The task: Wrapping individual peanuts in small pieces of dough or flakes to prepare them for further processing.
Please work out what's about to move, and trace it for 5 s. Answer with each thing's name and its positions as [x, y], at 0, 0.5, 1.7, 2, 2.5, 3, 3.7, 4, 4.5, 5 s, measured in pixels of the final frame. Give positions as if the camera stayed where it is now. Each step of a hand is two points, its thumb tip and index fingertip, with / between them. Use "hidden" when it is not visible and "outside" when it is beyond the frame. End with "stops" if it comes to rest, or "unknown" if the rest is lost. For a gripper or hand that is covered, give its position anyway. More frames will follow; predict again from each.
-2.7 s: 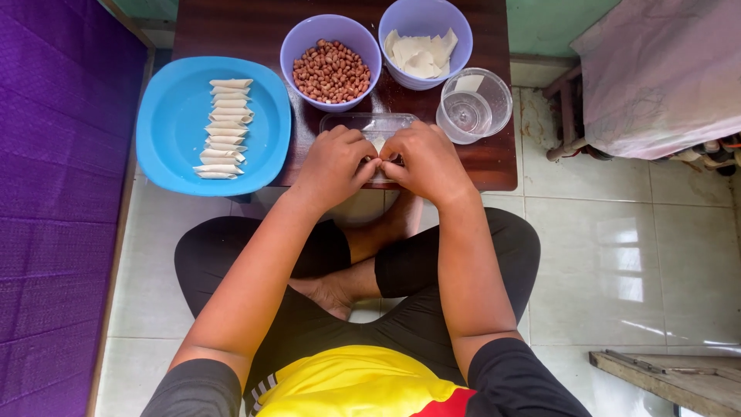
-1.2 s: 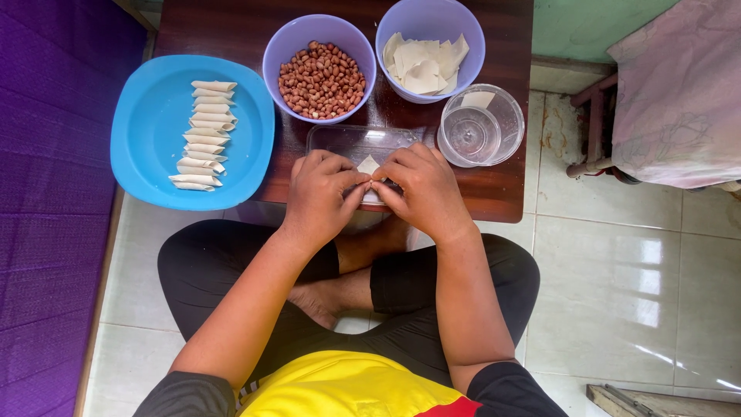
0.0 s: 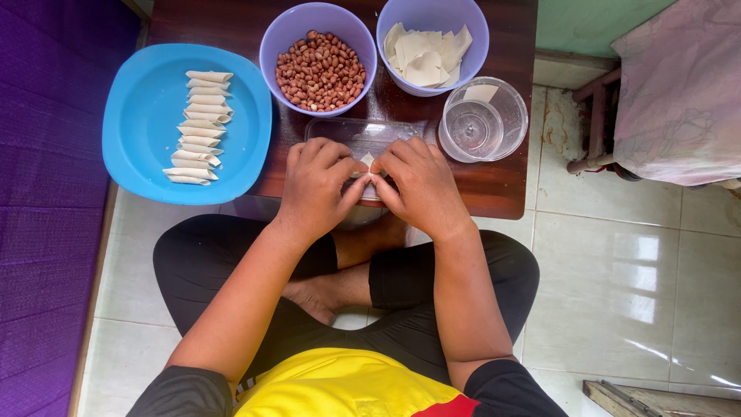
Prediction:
small square dough wrapper: [367, 163] [366, 162] [367, 161] [367, 161] [368, 161] [370, 162] [404, 170] [412, 180] [419, 194] [424, 173]
left hand: [364, 176]/[359, 173] [363, 178]/[360, 174] [362, 171]/[360, 170] [361, 171]/[359, 170] [361, 167]/[358, 169] [366, 164]/[361, 162] [402, 181]/[405, 177] [415, 192]/[416, 191] [438, 211]/[430, 202] [436, 185]/[432, 183]
right hand: [374, 176]/[380, 171] [373, 173]/[378, 171] [376, 171]/[378, 168] [377, 172]/[378, 171] [376, 170]/[377, 167] [378, 165]/[374, 162] [407, 185]/[417, 171] [420, 193]/[432, 190] [429, 211]/[441, 208] [468, 201]/[480, 175]

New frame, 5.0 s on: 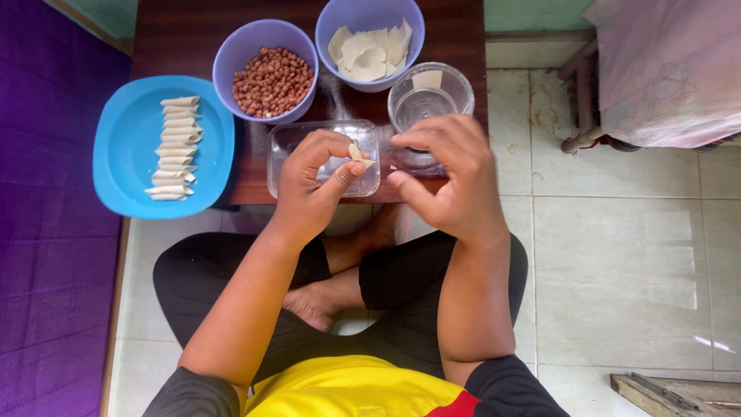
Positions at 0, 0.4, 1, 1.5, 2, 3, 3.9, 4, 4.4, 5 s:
small square dough wrapper: [357, 154] [374, 127] [355, 141] [360, 149] [361, 147] [356, 156] [350, 153] [353, 156] stops
left hand: [361, 162]/[360, 162] [379, 133]/[373, 132] [362, 141]/[367, 136] [368, 158]/[381, 154] [369, 158]/[376, 153] [367, 165]/[373, 165] [357, 164]/[363, 163] [364, 168]/[369, 165] stops
right hand: [387, 171]/[394, 144] [411, 118]/[412, 140] [402, 163]/[376, 134] [406, 220]/[370, 160] [400, 225]/[372, 167] [385, 233]/[360, 173] stops

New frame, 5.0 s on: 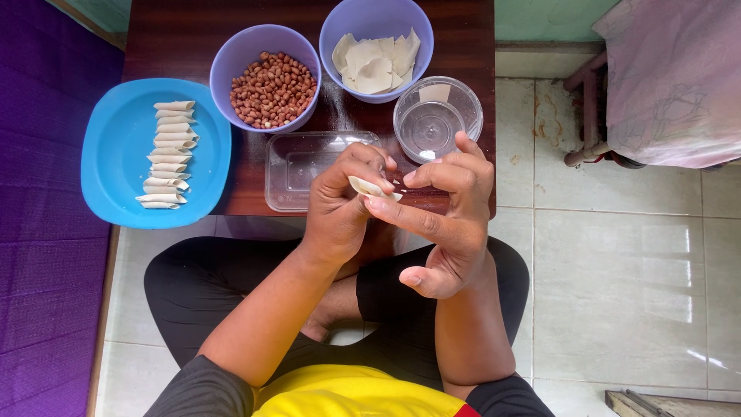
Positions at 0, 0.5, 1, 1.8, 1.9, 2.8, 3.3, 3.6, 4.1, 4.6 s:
small square dough wrapper: [368, 188] [376, 191] [380, 192] [385, 192] [387, 192] [394, 193] [381, 187] stops
left hand: [384, 198]/[385, 193] [393, 203]/[387, 188] [392, 201]/[391, 186] [392, 196]/[393, 188] [392, 198]/[398, 186] [386, 212]/[413, 181] [377, 188]/[403, 182] [378, 191]/[399, 182] [386, 206]/[387, 186] [388, 200]/[383, 176]
right hand: [404, 272]/[372, 201] [379, 220]/[413, 198] [390, 195]/[397, 193] [394, 190]/[401, 192] [391, 190]/[407, 190] [383, 198]/[424, 176] [397, 204]/[430, 173] [405, 189]/[431, 182] [388, 199]/[399, 184] [382, 196]/[388, 185]

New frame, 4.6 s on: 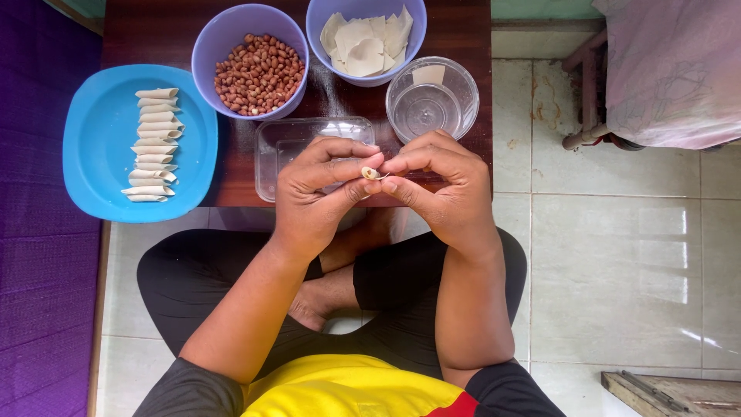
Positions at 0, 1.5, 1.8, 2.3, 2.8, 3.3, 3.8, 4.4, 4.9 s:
small square dough wrapper: [372, 174] [376, 167] [376, 170] [374, 175] [372, 177] [373, 180] [376, 182] [377, 184] [372, 189]
left hand: [384, 186]/[379, 162] [381, 173]/[377, 167] [377, 173]/[380, 167] [375, 176]/[378, 166] [378, 179]/[369, 170] [382, 184]/[370, 174] [379, 183]/[376, 173] [382, 186]/[378, 176] [390, 193]/[373, 181]
right hand: [378, 182]/[385, 171] [384, 168]/[391, 171] [383, 171]/[392, 172] [378, 179]/[389, 171] [375, 188]/[385, 182] [378, 187]/[390, 186] [380, 185]/[391, 185] [382, 179]/[395, 178] [376, 185]/[390, 184]

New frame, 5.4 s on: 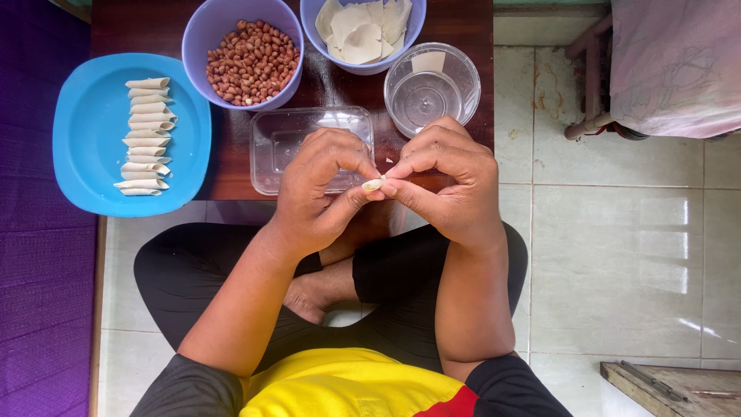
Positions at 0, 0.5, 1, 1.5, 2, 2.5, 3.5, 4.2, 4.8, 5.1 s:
small square dough wrapper: [372, 185] [377, 189] [383, 194] [383, 188] [387, 185] [389, 187] [384, 185] [371, 184] [363, 185] [364, 187]
left hand: [385, 185]/[376, 175] [383, 194]/[379, 182] [385, 217]/[395, 189] [394, 209]/[395, 183] [399, 202]/[400, 178] [401, 200]/[399, 180] [391, 196]/[389, 173] [380, 187]/[369, 175] [380, 188]/[368, 178] [374, 193]/[363, 179]
right hand: [377, 182]/[392, 178] [376, 189]/[398, 179] [374, 197]/[399, 169] [376, 184]/[385, 165] [379, 175]/[386, 163] [381, 179]/[387, 166] [385, 183]/[399, 178] [389, 187]/[389, 184] [382, 208]/[376, 182] [380, 202]/[380, 174]

